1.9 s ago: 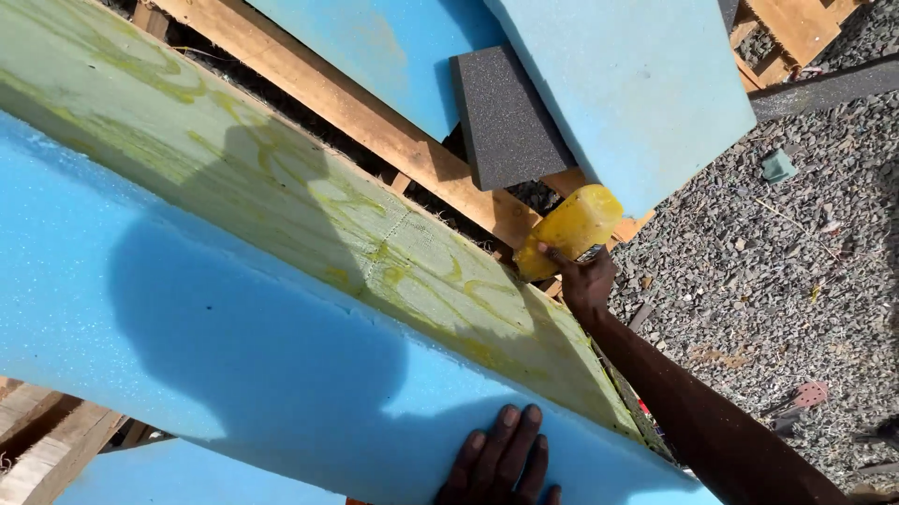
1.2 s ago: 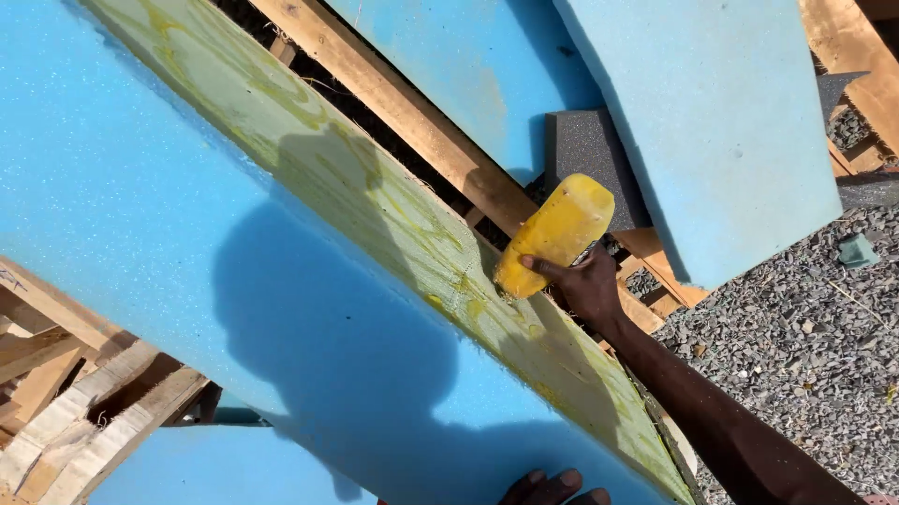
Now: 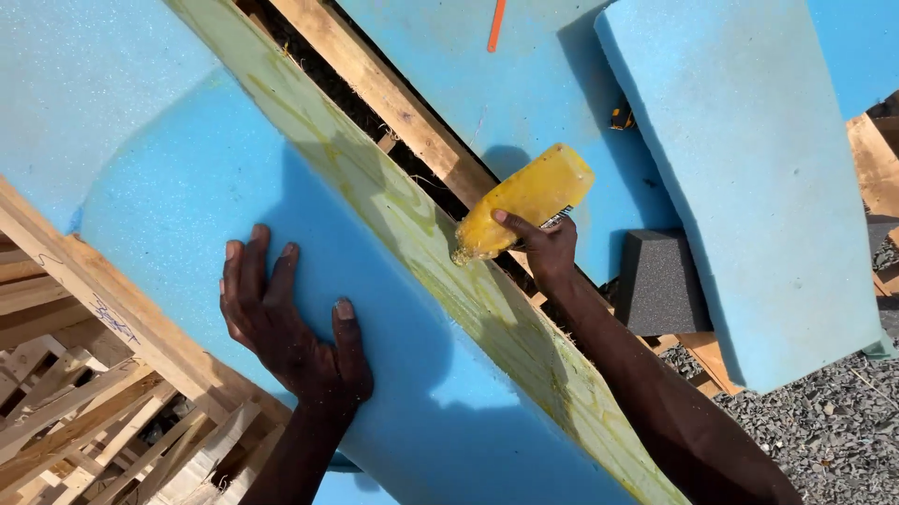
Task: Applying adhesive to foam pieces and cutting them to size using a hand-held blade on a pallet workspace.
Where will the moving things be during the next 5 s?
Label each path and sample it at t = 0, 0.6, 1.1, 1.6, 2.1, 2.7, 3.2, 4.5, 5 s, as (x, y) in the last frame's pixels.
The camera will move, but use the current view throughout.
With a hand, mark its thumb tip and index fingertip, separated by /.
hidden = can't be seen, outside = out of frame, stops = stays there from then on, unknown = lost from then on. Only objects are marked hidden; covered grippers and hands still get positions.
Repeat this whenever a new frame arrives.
yellow glue bottle: (524, 201) (562, 261) (693, 411) (740, 474) (722, 473) (367, 89) outside outside outside
left hand: (338, 303)/(295, 251) (329, 304)/(287, 252) (349, 326)/(307, 261) (360, 342)/(317, 277) (315, 316)/(277, 264) outside outside outside outside
right hand: (498, 213)/(507, 205) (539, 255)/(548, 251) (609, 358)/(605, 335) (640, 401)/(643, 390) (662, 419)/(654, 403) (432, 169)/(466, 161) (351, 38)/(378, 46) outside outside

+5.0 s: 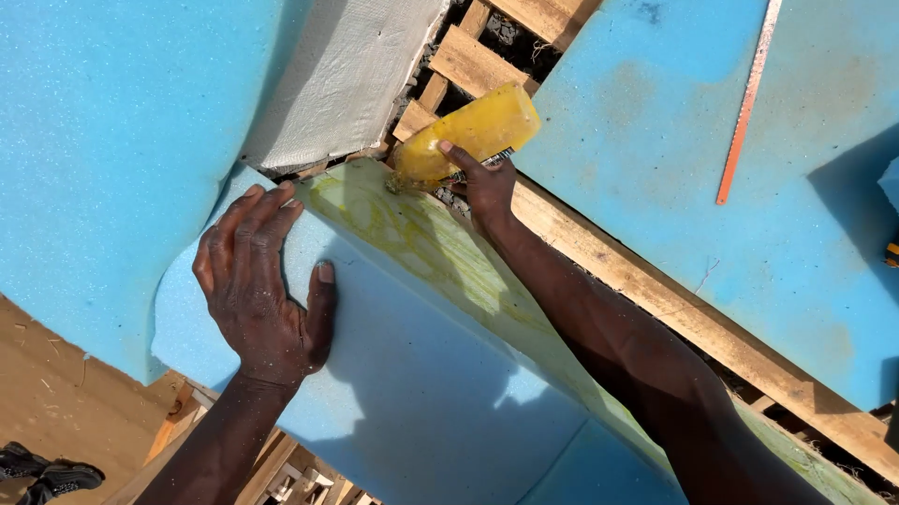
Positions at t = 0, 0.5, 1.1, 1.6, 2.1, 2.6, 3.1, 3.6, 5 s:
yellow glue bottle: (465, 136) (439, 145) (666, 311) (780, 387) (726, 324) (708, 301) outside outside outside
orange hacksaw blade: (750, 93) (750, 93) (750, 93) (750, 93) (750, 93) (750, 93) (750, 93) (750, 93) outside
right hand: (445, 146)/(462, 144) (421, 147)/(433, 144) (651, 326)/(640, 294) (753, 404)/(738, 373) (700, 348)/(700, 319) (731, 283)/(700, 272) outside (725, 89)/(746, 91) outside

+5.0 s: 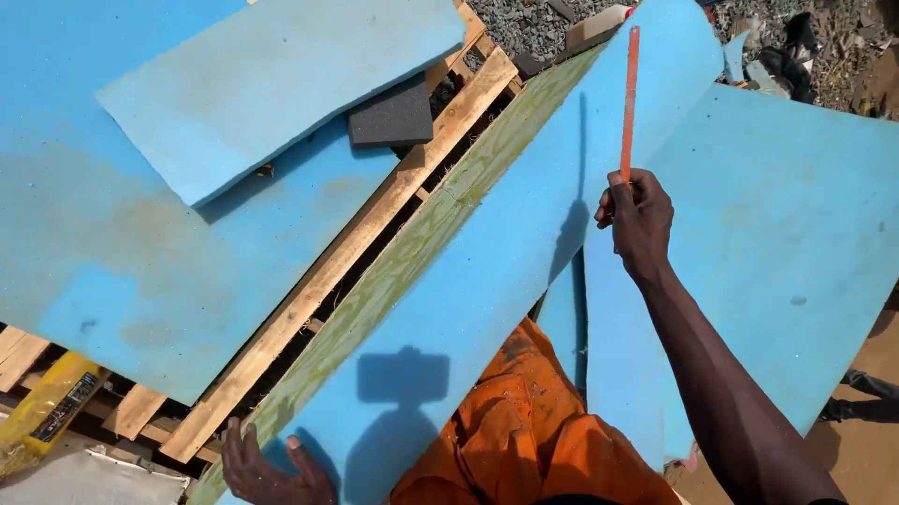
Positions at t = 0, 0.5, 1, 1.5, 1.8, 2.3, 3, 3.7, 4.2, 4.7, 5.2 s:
orange hacksaw blade: (629, 112) outside outside (746, 11) (701, 80) outside outside outside (658, 4) (649, 20) (658, 11)
thin blue foam strip: hidden hidden hidden hidden hidden hidden hidden hidden (645, 12) (631, 23) (634, 23)
left hand: (330, 404)/(297, 386) (549, 256)/(514, 206) (545, 255)/(512, 204) (560, 250)/(528, 203) (571, 210)/(560, 181) (627, 12)/(626, 14) (645, 6)/(643, 7) (642, 1)/(640, 3) (633, 32)/(614, 32) (608, 50)/(611, 46) (611, 45)/(611, 42)
right hand: (616, 172)/(608, 181) (674, 51)/(659, 68) (671, 57)/(650, 77) (682, 81)/(663, 90) (646, 145)/(636, 141) (666, 40)/(662, 42) (654, 41)/(649, 57) (651, 39)/(650, 45) (638, 51)/(633, 62) (630, 72)/(622, 84) (631, 65)/(620, 82)

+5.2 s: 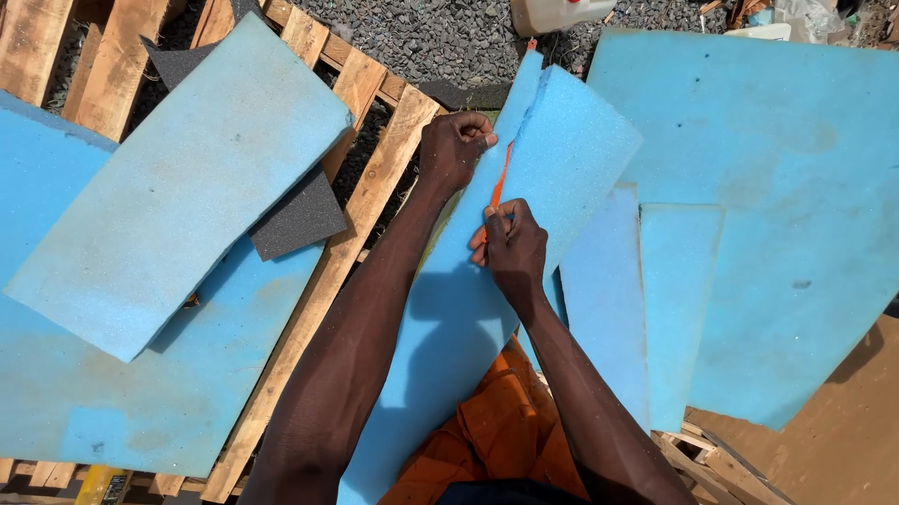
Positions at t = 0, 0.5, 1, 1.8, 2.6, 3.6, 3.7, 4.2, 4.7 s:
orange hacksaw blade: (506, 157) (487, 206) (489, 222) (456, 266) (440, 308) (412, 365) (419, 348) (407, 390) (385, 432)
thin blue foam strip: (517, 107) (506, 122) (496, 132) (465, 128) (470, 168) (418, 207) (441, 218) (424, 236) (400, 256)
left hand: (494, 137)/(492, 135) (497, 128)/(492, 127) (495, 126)/(488, 126) (469, 108)/(462, 109) (437, 238)/(437, 236) (408, 249)/(397, 245) (398, 279)/(391, 272) (399, 308)/(394, 308) (391, 300)/(388, 302)
right hand: (491, 213)/(484, 227) (469, 268)/(461, 284) (473, 274)/(465, 291) (449, 314)/(442, 330) (435, 369)/(431, 389) (417, 434)/(421, 450) (424, 395)/(425, 412) (411, 448)/(410, 462) (384, 490)/(382, 502)

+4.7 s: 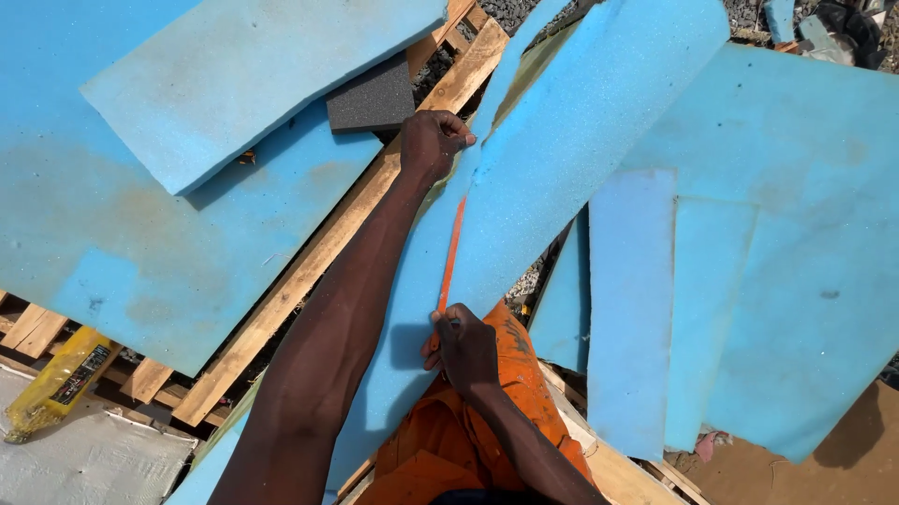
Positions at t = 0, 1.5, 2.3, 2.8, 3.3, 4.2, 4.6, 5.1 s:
orange hacksaw blade: (455, 241) (393, 331) (395, 258) (369, 279) (351, 327) (328, 360) (306, 407) (300, 411)
thin blue foam strip: (500, 77) (445, 163) (442, 184) (429, 194) (387, 185) (403, 216) (371, 207) (331, 206)
left hand: (475, 134)/(472, 133) (425, 199)/(422, 201) (386, 272)/(379, 265) (380, 268)/(376, 263) (361, 263)/(357, 259) (343, 308)/(339, 306) (331, 305)/(327, 303) (311, 304)/(306, 302)
right hand: (443, 303)/(434, 323) (380, 392)/(375, 416) (396, 302)/(391, 323) (370, 326)/(365, 351) (344, 356)/(340, 379) (313, 414)/(313, 430) (289, 453)/(293, 472) (277, 468)/(282, 483)

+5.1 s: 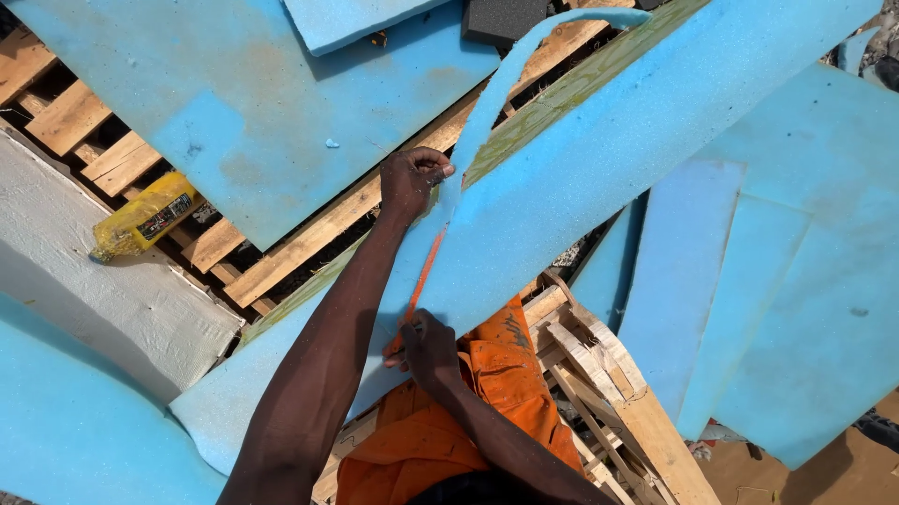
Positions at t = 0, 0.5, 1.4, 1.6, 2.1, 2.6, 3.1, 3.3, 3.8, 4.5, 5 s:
orange hacksaw blade: (427, 267) (447, 209) (406, 257) (416, 235) (395, 257) (382, 265) (367, 309) (372, 262) (358, 280) (396, 298) (630, 152)
thin blue foam strip: (511, 67) (535, 70) (503, 84) (504, 86) (501, 109) (483, 117) (491, 128) (491, 135) (475, 119) (407, 92) (432, 60)
left hand: (454, 169)/(449, 166) (440, 212)/(436, 208) (414, 223)/(404, 214) (407, 237)/(401, 230) (403, 230)/(399, 229) (388, 237)/(381, 231) (375, 250)/(372, 246) (377, 251)/(372, 247) (367, 243)/(364, 243) (221, 171)/(213, 164) (546, 185)/(529, 162)
right hand: (399, 314)/(398, 333) (433, 244)/(427, 265) (392, 300)/(388, 314) (409, 263)/(402, 282) (382, 295)/(381, 320) (375, 301)/(377, 326) (355, 354)/(360, 380) (371, 298)/(374, 321) (347, 329)/(352, 352) (426, 354)/(429, 376) (629, 228)/(614, 237)

